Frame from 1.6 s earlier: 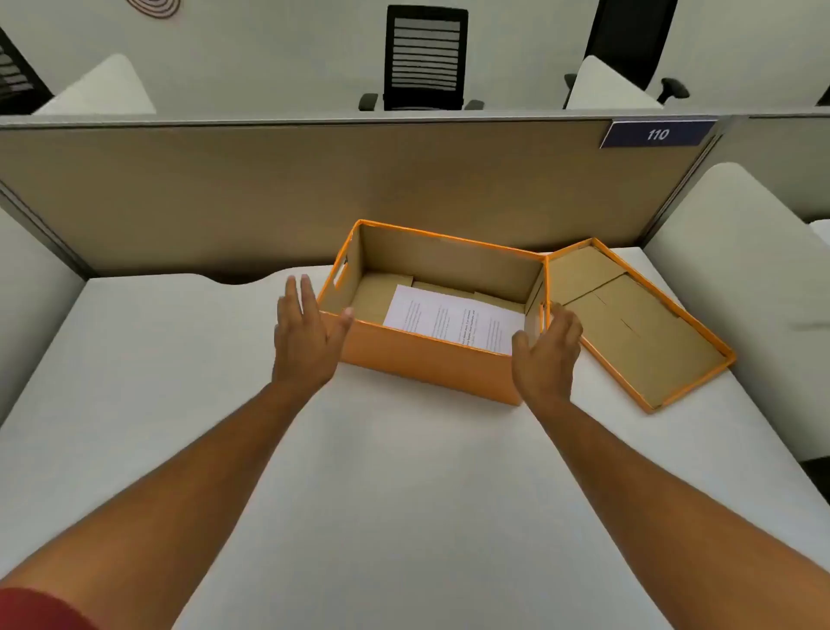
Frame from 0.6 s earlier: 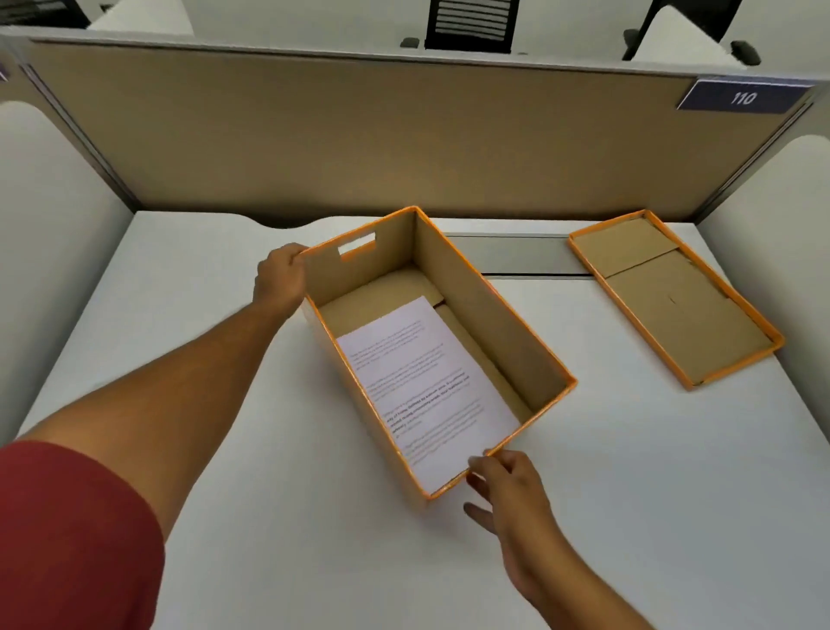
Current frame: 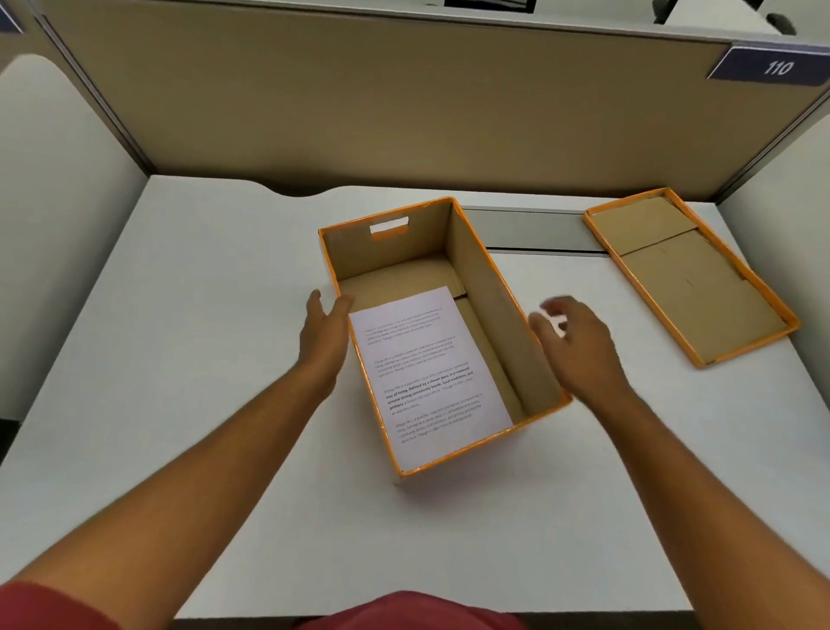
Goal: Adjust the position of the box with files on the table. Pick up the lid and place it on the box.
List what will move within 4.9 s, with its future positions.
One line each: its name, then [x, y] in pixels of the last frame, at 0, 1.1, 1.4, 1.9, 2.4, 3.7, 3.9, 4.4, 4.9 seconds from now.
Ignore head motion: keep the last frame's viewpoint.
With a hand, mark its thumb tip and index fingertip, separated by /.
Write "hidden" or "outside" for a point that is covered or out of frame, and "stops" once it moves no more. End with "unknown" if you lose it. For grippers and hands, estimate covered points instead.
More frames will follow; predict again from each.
orange cardboard box with papers: [434, 334] [436, 386] [438, 410] [433, 417] [358, 414] stops
orange box lid: [689, 275] [689, 275] [689, 275] [689, 275] [689, 275] [655, 334] [657, 364] [691, 374] [662, 359]
left hand: [345, 292]/[319, 289] [343, 334]/[340, 314] [338, 361]/[337, 336] [376, 382]/[338, 328] [616, 387]/[608, 353] [624, 365]/[599, 325] [615, 394]/[598, 348] [633, 405]/[597, 367] [740, 337]/[688, 306]
right hand: [537, 310]/[535, 308] [512, 359]/[511, 354] [511, 386]/[510, 380] [510, 388]/[508, 380] [610, 370]/[612, 356] [689, 357]/[734, 333] [689, 390]/[738, 369] [793, 371]/[800, 345] [786, 358]/[763, 341]

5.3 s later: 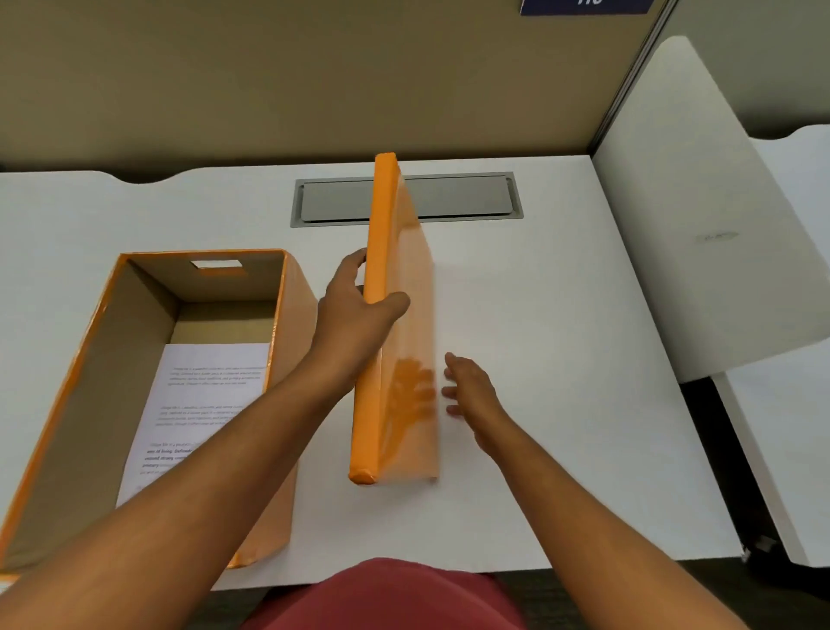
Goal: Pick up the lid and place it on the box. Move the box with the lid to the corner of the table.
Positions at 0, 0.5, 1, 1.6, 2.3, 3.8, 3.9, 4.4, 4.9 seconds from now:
orange box lid: [396, 325] [329, 341] [182, 387] [190, 394] [210, 399] [180, 402] [179, 402] [169, 402] [37, 344]
left hand: [402, 287]/[372, 246] [228, 290]/[206, 249] [49, 346]/[56, 314] [65, 366]/[64, 337] [73, 310]/[88, 300] [60, 400]/[64, 363] [60, 401]/[66, 364] [70, 411]/[63, 364] outside
right hand: [449, 354]/[447, 362] [413, 339]/[415, 329] [239, 401]/[271, 372] [230, 409]/[262, 384] [257, 338]/[283, 323] [197, 404]/[263, 369] [196, 403]/[261, 369] [155, 425]/[254, 364] outside/[106, 300]

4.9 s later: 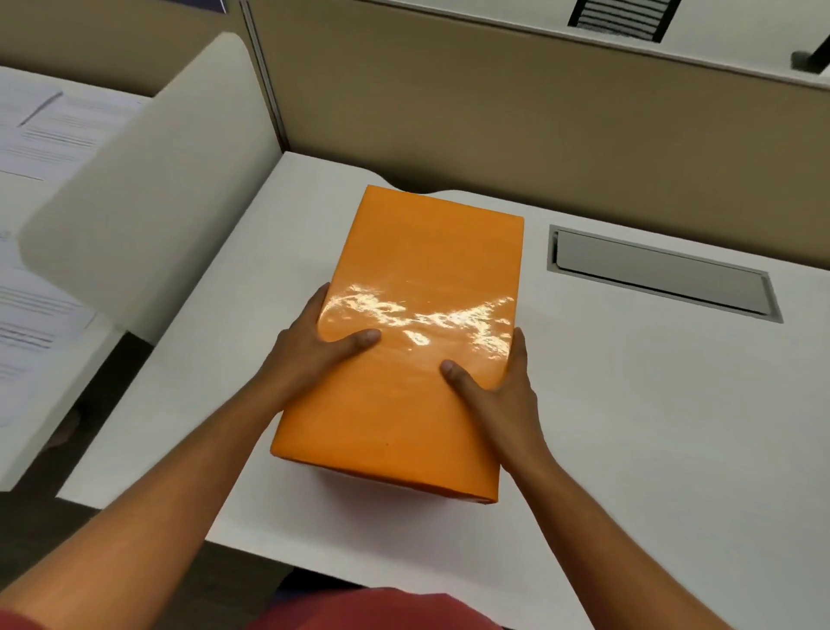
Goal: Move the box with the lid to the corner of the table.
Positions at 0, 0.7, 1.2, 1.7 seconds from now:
orange cardboard box with papers: hidden [255, 368] [240, 340] [248, 271]
orange box lid: [412, 338] [282, 253] [272, 224] [270, 164]
left hand: [375, 325]/[342, 281] [248, 240]/[222, 212] [246, 257]/[250, 227] [246, 190]/[246, 165]
right hand: [447, 359]/[506, 322] [300, 263]/[373, 247] [257, 283]/[292, 247] [258, 211]/[289, 186]

